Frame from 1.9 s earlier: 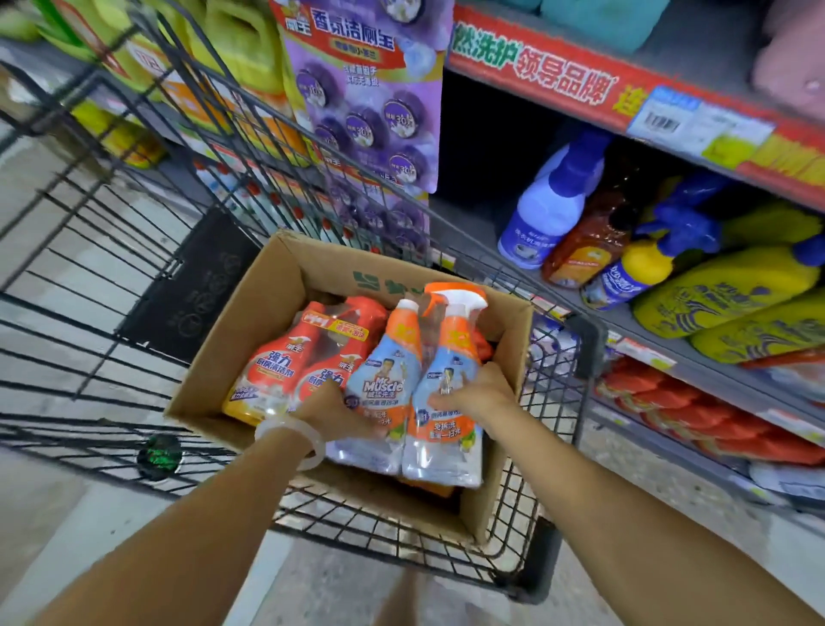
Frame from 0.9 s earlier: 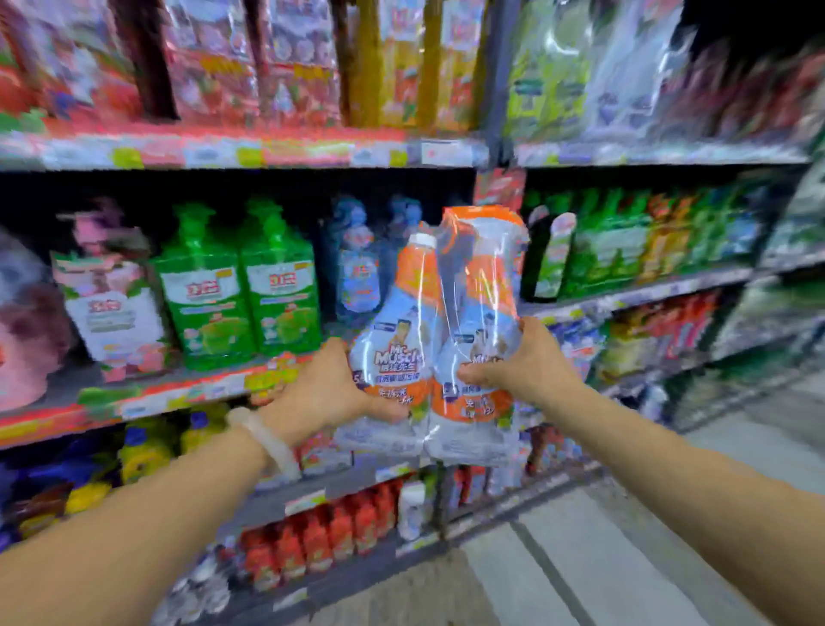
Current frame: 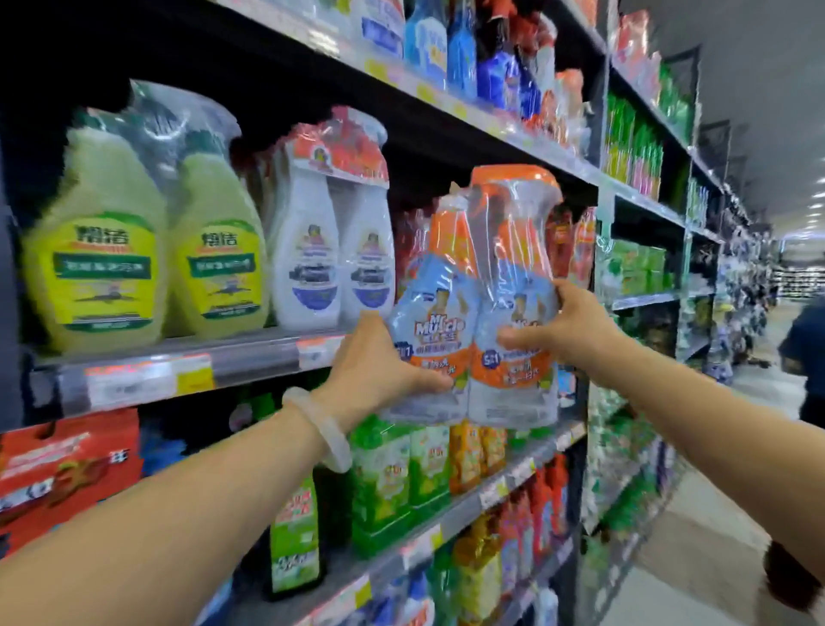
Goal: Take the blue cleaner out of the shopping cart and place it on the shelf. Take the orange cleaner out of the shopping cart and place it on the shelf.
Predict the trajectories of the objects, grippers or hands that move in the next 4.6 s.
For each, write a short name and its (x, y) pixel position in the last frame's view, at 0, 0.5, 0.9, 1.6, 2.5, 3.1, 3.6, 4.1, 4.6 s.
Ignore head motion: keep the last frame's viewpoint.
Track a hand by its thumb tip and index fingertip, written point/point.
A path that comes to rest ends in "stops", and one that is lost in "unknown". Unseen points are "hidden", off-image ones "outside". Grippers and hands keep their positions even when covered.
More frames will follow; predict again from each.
blue Mr Muscle cleaner twin pack: (477, 310) (457, 221) (434, 248) stops
left hand: (460, 381)/(416, 340) (453, 269)/(415, 244) (429, 287)/(398, 249) (417, 303)/(395, 282) (416, 297)/(390, 279) outside unknown
right hand: (494, 334)/(526, 297) (474, 245)/(486, 217) (450, 266)/(454, 241) (449, 298)/(447, 253) (435, 307)/(428, 272) outside unknown

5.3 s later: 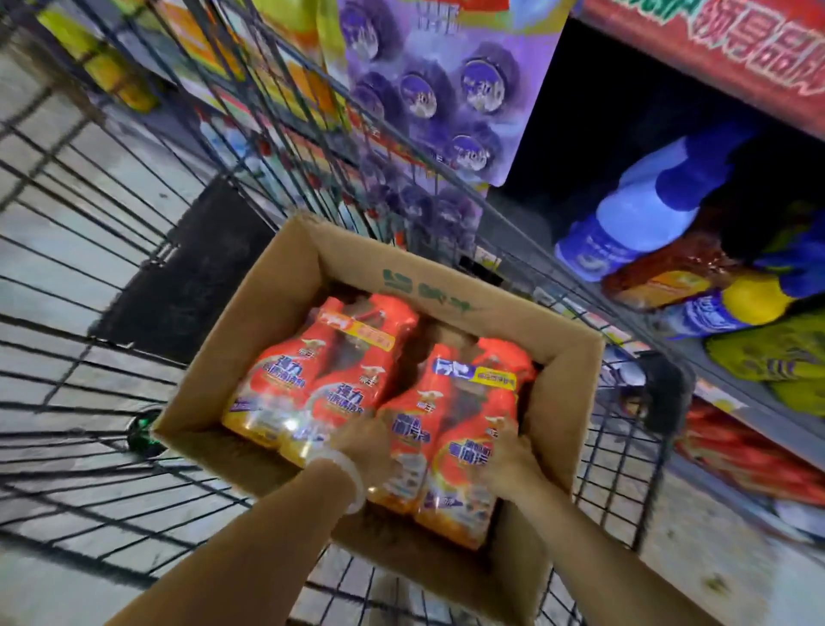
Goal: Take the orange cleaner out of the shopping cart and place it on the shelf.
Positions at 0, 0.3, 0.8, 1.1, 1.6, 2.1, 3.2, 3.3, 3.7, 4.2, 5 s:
orange-red cleaner twin pack: (320, 377) (320, 377) (324, 383) (328, 384) (365, 371) hidden hidden hidden hidden hidden hidden
left hand: (400, 462)/(387, 410) (415, 446)/(386, 401) (318, 403)/(256, 347) (320, 408)/(266, 342) (338, 412)/(314, 366) unknown
right hand: (449, 467)/(500, 419) (447, 459)/(503, 403) (332, 393)/(372, 373) (317, 378)/(381, 366) (384, 370)/(438, 328) unknown

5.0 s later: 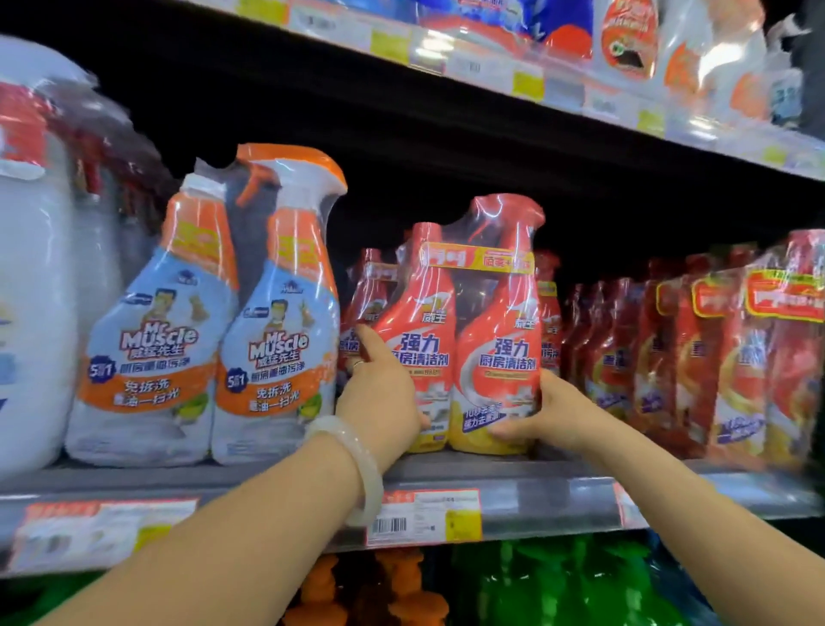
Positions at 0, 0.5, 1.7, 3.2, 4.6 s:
orange-red cleaner twin pack: (462, 333) (421, 332) (409, 299) stops
left hand: (434, 412)/(353, 323) (379, 383)/(337, 326) (401, 421)/(405, 385) unknown
right hand: (487, 437)/(490, 387) (440, 417)/(467, 375) (450, 420)/(468, 371) unknown

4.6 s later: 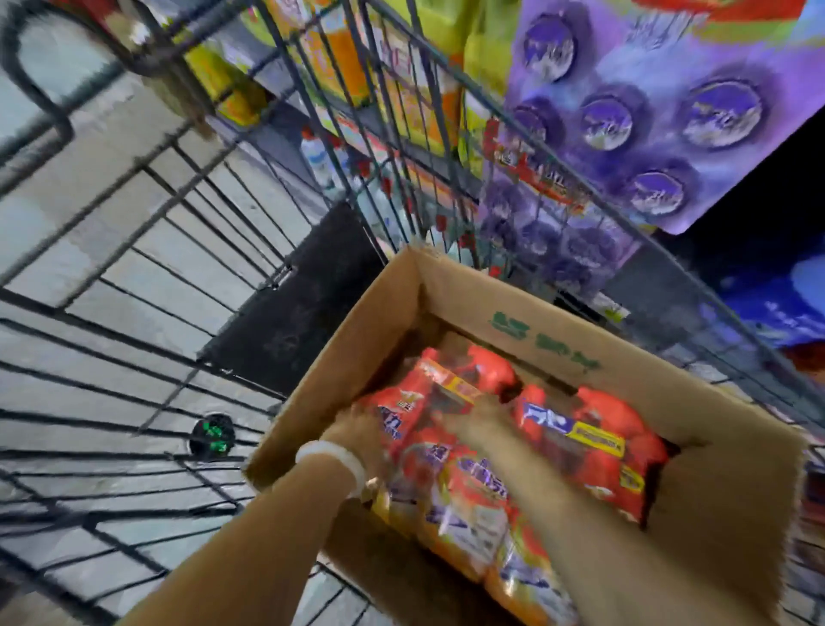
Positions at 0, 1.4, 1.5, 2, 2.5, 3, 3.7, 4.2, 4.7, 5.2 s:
orange-red cleaner twin pack: (419, 426) (614, 523) outside hidden hidden hidden hidden hidden hidden hidden
left hand: (387, 449)/(374, 406) (518, 494)/(498, 402) outside/(649, 512) unknown
right hand: (430, 417)/(450, 402) (686, 429)/(762, 361) outside unknown

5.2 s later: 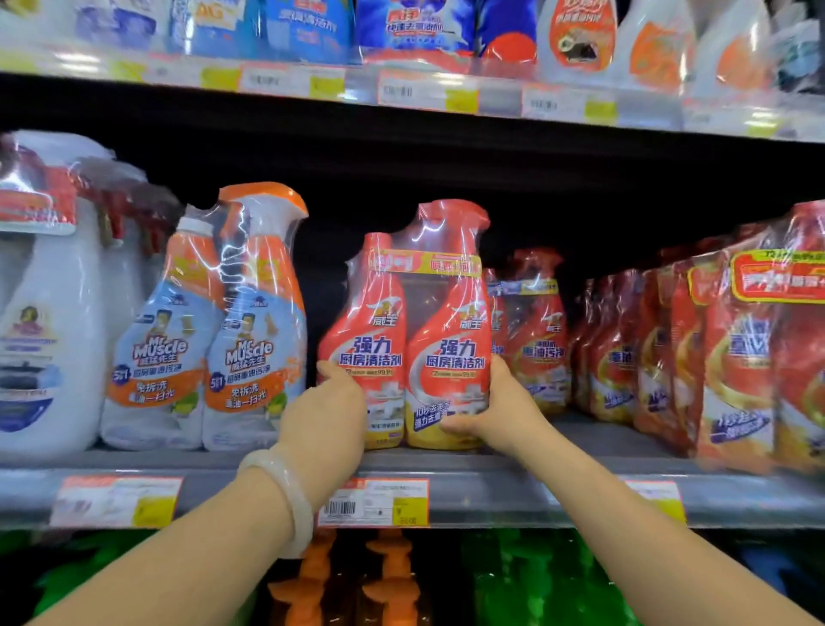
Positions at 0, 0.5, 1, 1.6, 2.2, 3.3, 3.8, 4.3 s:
left hand: (348, 406)/(328, 339) (344, 408)/(321, 365) (328, 442)/(296, 384) unknown
right hand: (434, 424)/(466, 360) (428, 420)/(462, 385) (386, 420)/(420, 357) unknown

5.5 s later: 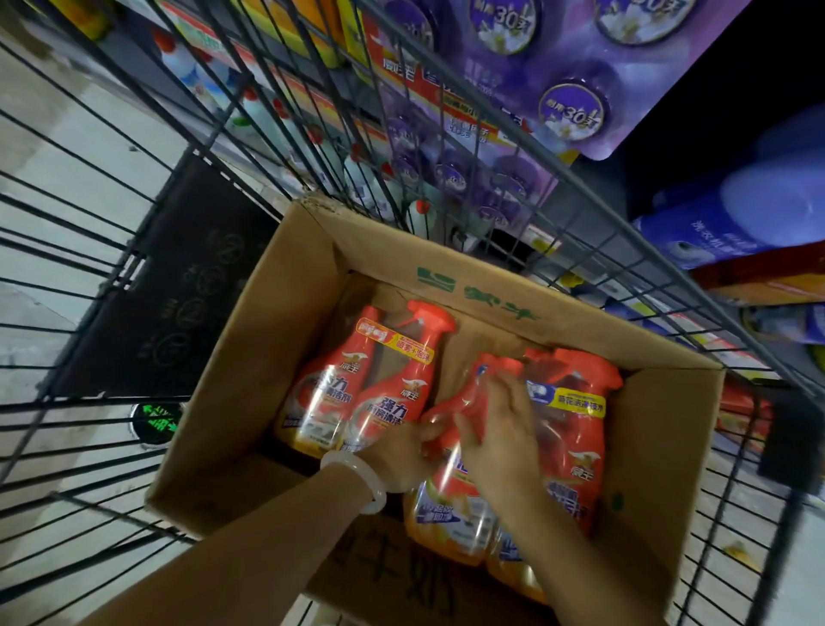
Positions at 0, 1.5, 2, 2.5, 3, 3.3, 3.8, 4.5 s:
orange-red cleaner twin pack with blue-yellow band: (516, 465) (499, 512) (499, 512) hidden hidden hidden hidden hidden
orange-red cleaner twin pack: (367, 381) (466, 385) hidden hidden hidden hidden hidden hidden
left hand: (446, 463)/(452, 436) (358, 461)/(370, 314) unknown
right hand: (457, 414)/(480, 375) (517, 419)/(566, 325) unknown

